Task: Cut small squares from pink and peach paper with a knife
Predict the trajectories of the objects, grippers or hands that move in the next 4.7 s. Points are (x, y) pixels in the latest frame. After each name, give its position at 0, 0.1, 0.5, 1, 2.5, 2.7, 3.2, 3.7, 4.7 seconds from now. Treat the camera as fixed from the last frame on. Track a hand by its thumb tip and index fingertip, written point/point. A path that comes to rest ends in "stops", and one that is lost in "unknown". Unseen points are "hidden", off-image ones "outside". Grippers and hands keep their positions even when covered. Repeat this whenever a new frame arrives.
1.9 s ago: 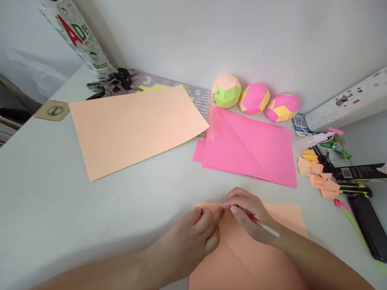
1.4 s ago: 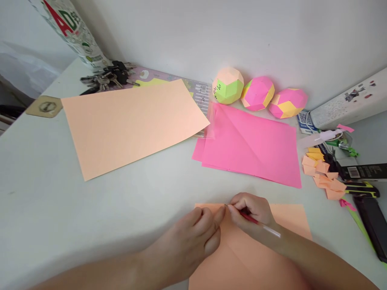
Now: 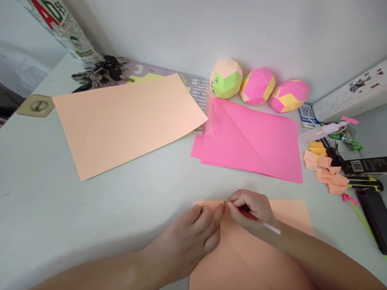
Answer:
red pen with clear end: (254, 218) (254, 218) (254, 218) (265, 206) (274, 236) (274, 237) (283, 251) (280, 253) (270, 251)
left hand: (203, 245)/(218, 225) (203, 246)/(218, 226) (202, 245)/(218, 225) (216, 267)/(222, 226) (253, 252)/(249, 218) (255, 248)/(250, 218) (250, 242)/(249, 219) (246, 236)/(249, 222) (239, 235)/(242, 223)
right hand: (231, 203)/(239, 214) (231, 203)/(239, 214) (231, 204)/(239, 214) (241, 193)/(250, 201) (257, 213)/(248, 206) (256, 214)/(248, 207) (259, 223)/(251, 219) (257, 222)/(250, 219) (258, 223)/(247, 220)

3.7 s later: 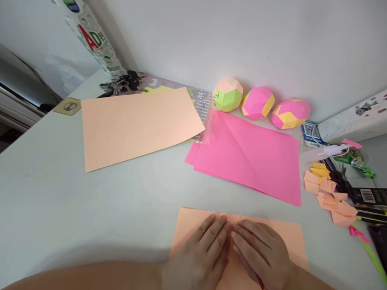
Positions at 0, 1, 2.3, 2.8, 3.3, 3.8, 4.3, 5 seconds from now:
red pen with clear end: (259, 280) (251, 277) hidden hidden hidden (282, 255) (272, 245) (270, 245)
left hand: (227, 255)/(233, 240) (220, 252)/(225, 239) (219, 252)/(224, 239) (217, 253)/(224, 238) (222, 259)/(223, 241) (209, 263)/(221, 246) (207, 261)/(223, 245) (207, 263)/(225, 245)
right hand: (240, 241)/(233, 236) (243, 242)/(233, 237) (247, 244)/(232, 235) (248, 248)/(233, 237) (247, 249)/(234, 239) (270, 232)/(250, 228) (250, 224)/(251, 233) (250, 222)/(251, 232)

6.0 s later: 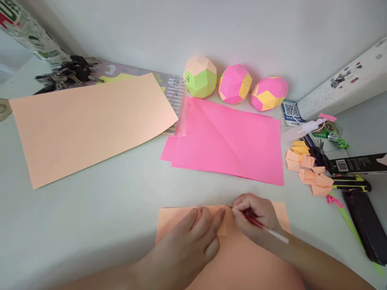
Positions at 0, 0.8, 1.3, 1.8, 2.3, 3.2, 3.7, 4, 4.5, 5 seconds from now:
red pen with clear end: (259, 225) (280, 197) (290, 219) (291, 227) (294, 230) (312, 230) (295, 209) (293, 208) (294, 209) (231, 277)
creased peach paper sheet: (229, 267) (229, 267) (239, 265) (234, 251) (233, 247) (229, 204) (229, 195) (230, 195) (230, 195) (237, 204)
small peach paper piece: (218, 222) (217, 218) (204, 265) outside outside outside outside outside outside outside
left hand: (198, 254)/(212, 235) (196, 231)/(211, 218) (179, 271)/(197, 261) outside outside outside outside outside outside outside
right hand: (237, 207)/(240, 214) (283, 178)/(266, 173) (287, 202)/(276, 199) (271, 223)/(277, 199) (282, 235)/(281, 219) (296, 217)/(306, 223) (291, 204)/(291, 208) (293, 205)/(290, 209) (293, 203)/(294, 210) (229, 257)/(229, 265)

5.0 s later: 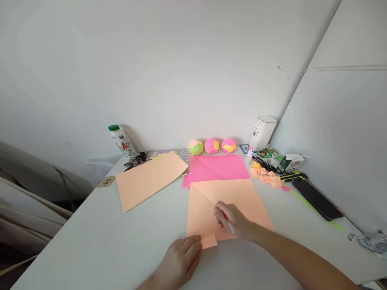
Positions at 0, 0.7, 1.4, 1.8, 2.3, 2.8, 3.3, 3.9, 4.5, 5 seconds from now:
red pen with clear end: (223, 222) (218, 212) (211, 225) (209, 224) (208, 225) (208, 228) stops
small peach paper piece: (208, 242) (201, 219) (193, 227) stops
left hand: (197, 250)/(204, 251) (191, 229)/(199, 228) (185, 225)/(187, 231) (182, 226)/(183, 233) (183, 229)/(184, 229) (184, 230)/(184, 228) (183, 232)/(184, 228) (184, 231)/(183, 229) (184, 234)/(185, 228) (184, 238)/(186, 226)
right hand: (218, 210)/(221, 218) (204, 214)/(212, 213) (205, 220)/(207, 227) (198, 221)/(199, 226) (198, 220)/(200, 230) (203, 225)/(193, 228) stops

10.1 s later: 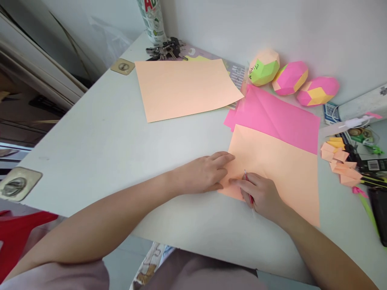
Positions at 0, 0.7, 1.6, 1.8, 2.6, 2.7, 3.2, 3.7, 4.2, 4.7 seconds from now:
red pen with clear end: (251, 197) (251, 200) (252, 198) (251, 199) (252, 198) (252, 198) (251, 199) (268, 206) (274, 225) (269, 223)
small peach paper piece: (230, 184) (232, 189) (231, 188) (232, 188) (231, 187) (231, 188) (231, 188) (235, 191) stops
left hand: (223, 183)/(219, 183) (227, 180)/(235, 191) (223, 184)/(222, 195) (224, 184)/(222, 196) (224, 184)/(221, 196) (223, 184)/(221, 196) (224, 185)/(222, 196) (219, 191)/(234, 202) (225, 196)/(242, 201) (224, 197)/(243, 201)
right hand: (245, 187)/(231, 186) (249, 188)/(235, 190) (243, 186)/(235, 192) (244, 186)/(235, 192) (246, 186)/(234, 189) (246, 186)/(234, 189) (246, 186)/(235, 189) (250, 194)/(245, 191) (256, 208)/(254, 211) (253, 208)/(257, 214)

